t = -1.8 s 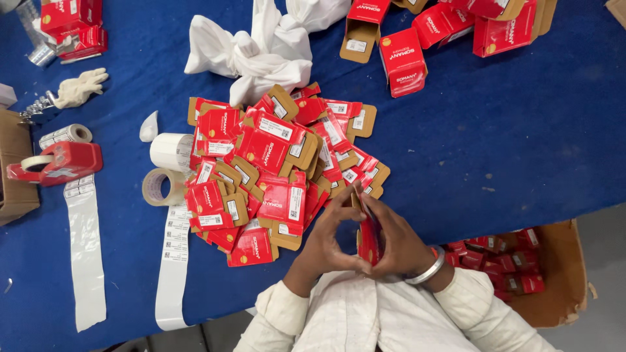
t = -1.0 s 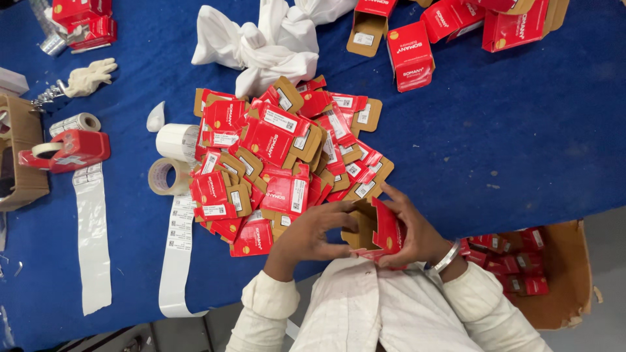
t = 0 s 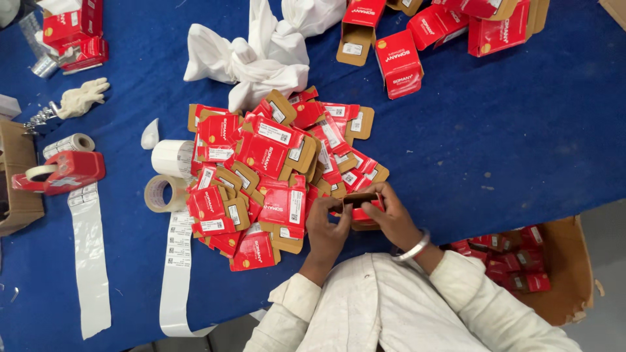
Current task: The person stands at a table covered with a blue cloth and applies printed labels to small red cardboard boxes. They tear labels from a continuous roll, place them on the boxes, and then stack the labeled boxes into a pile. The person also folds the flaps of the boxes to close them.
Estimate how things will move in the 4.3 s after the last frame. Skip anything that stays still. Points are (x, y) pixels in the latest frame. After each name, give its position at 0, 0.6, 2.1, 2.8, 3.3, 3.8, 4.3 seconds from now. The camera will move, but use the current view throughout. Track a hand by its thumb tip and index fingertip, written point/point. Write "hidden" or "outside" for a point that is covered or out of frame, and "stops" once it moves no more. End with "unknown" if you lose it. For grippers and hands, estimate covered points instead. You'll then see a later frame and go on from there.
small red cardboard box: (360, 210) (366, 208) (381, 199) hidden hidden hidden hidden
small red cardboard box: (284, 207) (284, 207) (284, 207) (296, 205) (342, 212) (357, 230) (356, 209)
left hand: (351, 205)/(339, 202) (362, 214)/(356, 206) (333, 207)/(313, 185) (284, 211)/(276, 187) (350, 244)/(334, 177) (344, 219)/(349, 198) (350, 202)/(341, 192)
right hand: (366, 204)/(366, 194) (375, 203)/(371, 187) (393, 215)/(392, 192) (385, 201)/(374, 180) (349, 246)/(351, 179) (361, 227)/(366, 183) (363, 206)/(362, 195)

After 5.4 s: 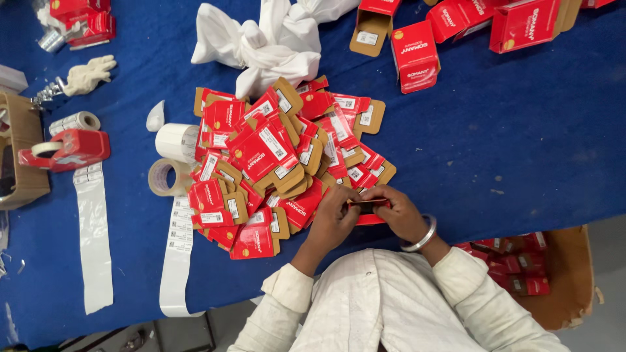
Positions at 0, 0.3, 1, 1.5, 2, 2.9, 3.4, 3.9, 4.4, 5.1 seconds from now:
small red cardboard box: (368, 210) (362, 212) (400, 207) hidden hidden hidden hidden hidden hidden hidden
small red cardboard box: (212, 203) (212, 203) (212, 203) (208, 206) (199, 204) (353, 197) (364, 201) (354, 224) (377, 222) (352, 235)
left hand: (355, 208)/(356, 200) (348, 212)/(350, 207) (301, 205)/(281, 187) (220, 226)/(208, 170) (219, 227)/(194, 175) (319, 194)/(347, 184) (366, 207)/(345, 160) (351, 207)/(343, 167) (394, 266)/(370, 171) (364, 257)/(374, 178)
right hand: (373, 209)/(366, 200) (372, 218)/(373, 213) (414, 198)/(412, 189) (490, 228)/(473, 188) (448, 234)/(445, 233) (364, 195)/(375, 178) (371, 223)/(406, 159) (388, 235)/(361, 199) (371, 238)/(374, 205) (361, 238)/(364, 201)

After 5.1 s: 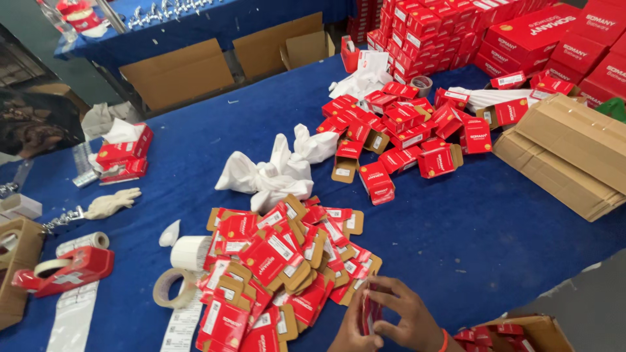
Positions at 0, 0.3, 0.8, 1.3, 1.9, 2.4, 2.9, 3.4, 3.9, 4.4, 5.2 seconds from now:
small red cardboard box: (370, 313) (364, 321) (363, 302) (385, 286) (363, 308) (372, 309) (373, 309) (371, 312) (369, 314) (367, 315) (437, 170)
left hand: (381, 347)/(372, 279) (373, 348)/(360, 288) (370, 333)/(342, 283) (382, 298)/(372, 285) (350, 290)/(345, 278) (358, 290)/(355, 270) (368, 299)/(361, 292) (359, 294)/(353, 285) (359, 299)/(356, 290) (360, 304)/(354, 292) (308, 306)/(305, 299)
right hand: (375, 328)/(370, 293) (366, 337)/(365, 310) (360, 305)/(362, 297) (361, 266)/(357, 262) (371, 295)/(363, 286) (378, 290)/(374, 279) (381, 293)/(375, 276) (388, 294)/(371, 278) (376, 298)/(367, 290) (371, 304)/(367, 291) (467, 200)/(452, 200)

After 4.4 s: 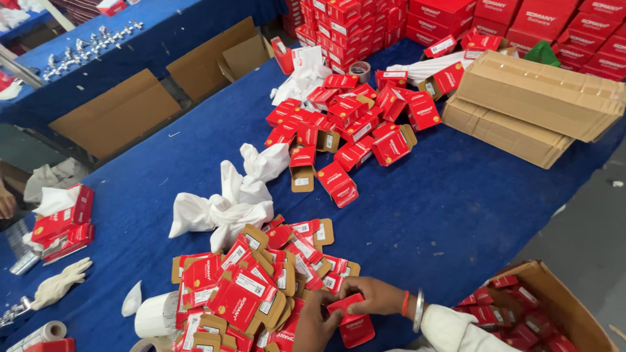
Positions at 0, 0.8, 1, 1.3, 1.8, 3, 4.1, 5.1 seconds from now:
small red cardboard box: (352, 319) (385, 158) (440, 173) stops
small red cardboard box: outside outside outside outside outside (312, 309) (356, 323) (354, 320)
left hand: (341, 311)/(333, 301) (290, 329)/(285, 324) outside/(237, 344) outside/(245, 346) outside (305, 322)/(301, 297) (349, 315)/(334, 311) (330, 299)/(338, 291)
right hand: (349, 311)/(343, 298) (416, 184)/(404, 187) (400, 219)/(388, 215) (345, 304)/(352, 260) (346, 278)/(343, 251) outside/(317, 287) (365, 318)/(350, 316) (364, 327)/(348, 279)

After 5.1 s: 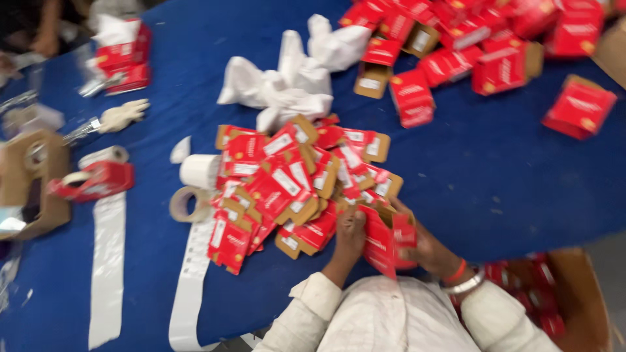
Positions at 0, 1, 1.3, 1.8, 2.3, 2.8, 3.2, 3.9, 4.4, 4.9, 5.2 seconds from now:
small red cardboard box: (388, 240) (381, 230) (375, 225) (374, 226) (378, 228) (376, 230) (373, 227) (399, 75) stops
small red cardboard box: (230, 241) (230, 241) (230, 241) (230, 241) (230, 241) (230, 241) (230, 241) (209, 229) (205, 221) (337, 260) (370, 233)
left hand: (365, 211)/(375, 204) (377, 233)/(373, 216) (368, 223)/(362, 219) (367, 227)/(359, 213) (367, 225)/(368, 220) (370, 228)/(366, 223) (336, 233)/(323, 215) (229, 252)/(188, 222) (228, 244)/(187, 213) (340, 266)/(331, 215) (337, 239)/(347, 208)
right hand: (398, 251)/(391, 197) (392, 228)/(389, 217) (392, 222)/(387, 214) (383, 230)/(377, 216) (386, 229)/(376, 216) (383, 232)/(376, 222) (387, 238)/(386, 210) (418, 185)/(403, 174) (408, 194)/(395, 189) (350, 266)/(332, 243) (367, 238)/(377, 206)

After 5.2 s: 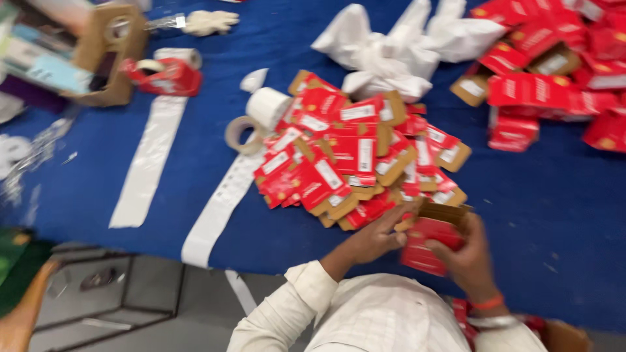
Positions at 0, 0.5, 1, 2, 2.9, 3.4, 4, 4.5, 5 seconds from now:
small red cardboard box: (433, 240) (424, 243) (439, 245) (420, 230) (415, 233) (415, 235) (416, 237) (416, 244) (575, 151)
left hand: (403, 230)/(419, 205) (423, 224)/(425, 217) (436, 233)/(456, 203) (424, 221)/(421, 210) (418, 231)/(415, 221) (411, 227)/(413, 218) (407, 229)/(411, 228) (414, 235)/(412, 225) (378, 225)/(380, 208)
right hand: (424, 242)/(447, 217) (437, 236)/(437, 225) (425, 258)/(473, 207) (437, 232)/(440, 221) (425, 232)/(429, 215) (432, 239)/(423, 221) (430, 243)/(424, 235) (419, 246)/(419, 225) (579, 198)/(553, 183)

